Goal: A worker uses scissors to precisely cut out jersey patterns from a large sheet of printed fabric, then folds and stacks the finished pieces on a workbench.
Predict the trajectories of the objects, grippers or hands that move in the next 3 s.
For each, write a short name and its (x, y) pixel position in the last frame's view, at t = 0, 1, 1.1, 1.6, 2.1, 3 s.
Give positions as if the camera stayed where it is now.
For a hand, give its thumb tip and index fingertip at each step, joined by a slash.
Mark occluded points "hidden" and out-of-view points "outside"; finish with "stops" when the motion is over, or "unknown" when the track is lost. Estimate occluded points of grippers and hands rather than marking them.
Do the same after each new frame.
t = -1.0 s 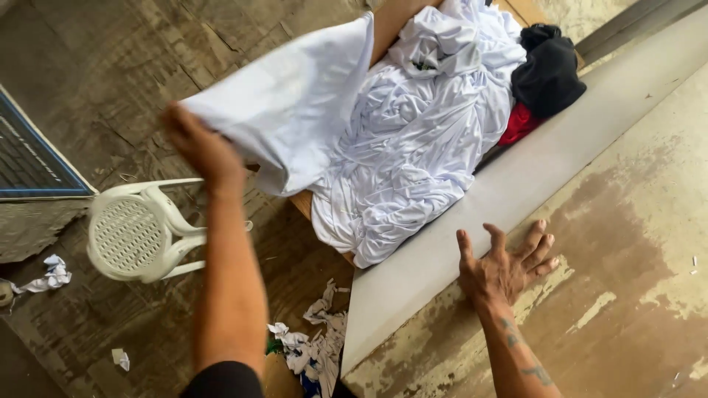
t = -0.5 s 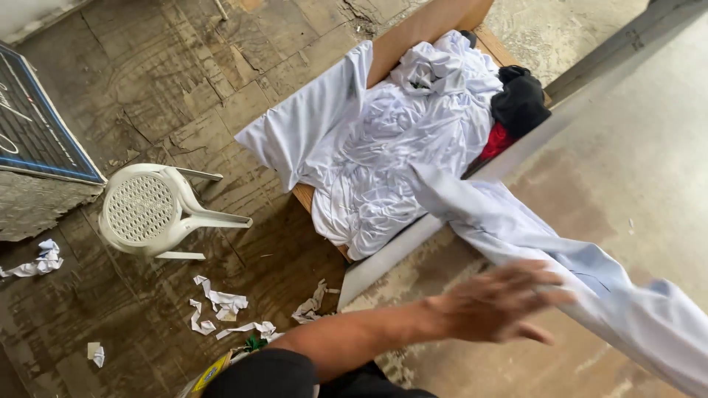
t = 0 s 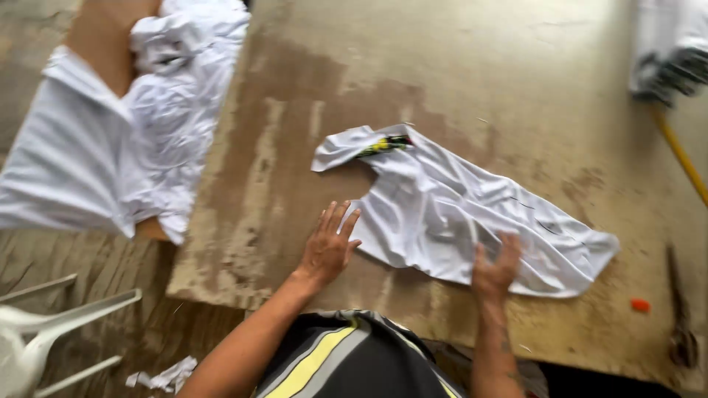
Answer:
white printed jersey fabric sheet: (454, 216) (444, 133) (447, 29) (451, 71) (455, 106) (480, 127)
left hand: (358, 243)/(357, 211) outside outside (313, 238)/(322, 192) (353, 249)/(344, 204) (389, 289)/(388, 240)
right hand: (475, 246)/(500, 233) (703, 74)/outside outside (550, 255)/(566, 232) (536, 233)/(570, 224) (523, 290)/(550, 271)

